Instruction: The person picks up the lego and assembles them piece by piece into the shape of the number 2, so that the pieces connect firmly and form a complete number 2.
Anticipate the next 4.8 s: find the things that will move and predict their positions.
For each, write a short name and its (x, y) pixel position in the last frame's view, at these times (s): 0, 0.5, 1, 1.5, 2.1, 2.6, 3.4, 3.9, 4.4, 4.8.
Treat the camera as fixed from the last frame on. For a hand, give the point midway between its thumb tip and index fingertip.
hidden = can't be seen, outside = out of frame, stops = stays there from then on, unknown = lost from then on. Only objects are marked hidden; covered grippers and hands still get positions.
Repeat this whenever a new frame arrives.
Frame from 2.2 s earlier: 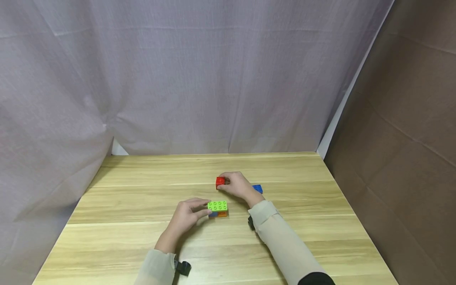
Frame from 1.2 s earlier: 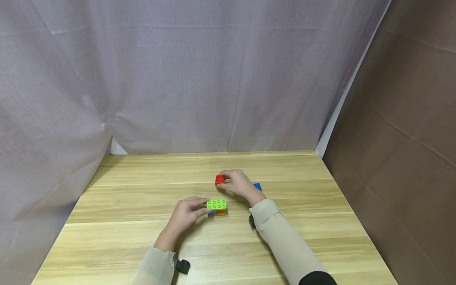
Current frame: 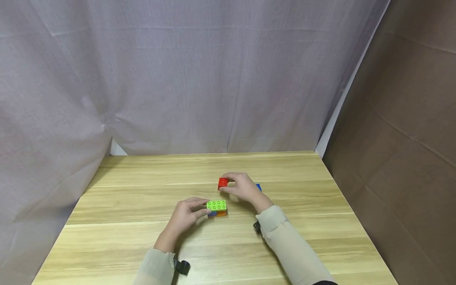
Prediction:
red square lego brick: (223, 183) (225, 185) (227, 187) (228, 187) (228, 188) (228, 190) (226, 197) (225, 199) stops
right hand: (228, 184) (230, 185) (232, 188) (233, 188) (233, 189) (233, 193) (231, 200) (229, 201) stops

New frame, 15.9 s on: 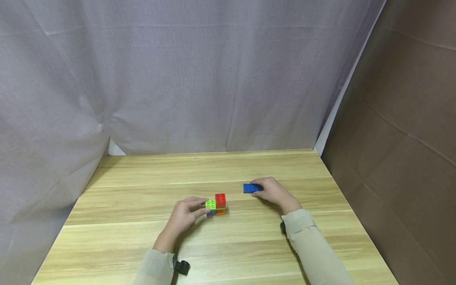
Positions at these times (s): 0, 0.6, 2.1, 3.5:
flat blue rectangular lego brick: (251, 188) (251, 189) (249, 185) (237, 181)
right hand: (258, 188) (258, 188) (256, 185) (244, 181)

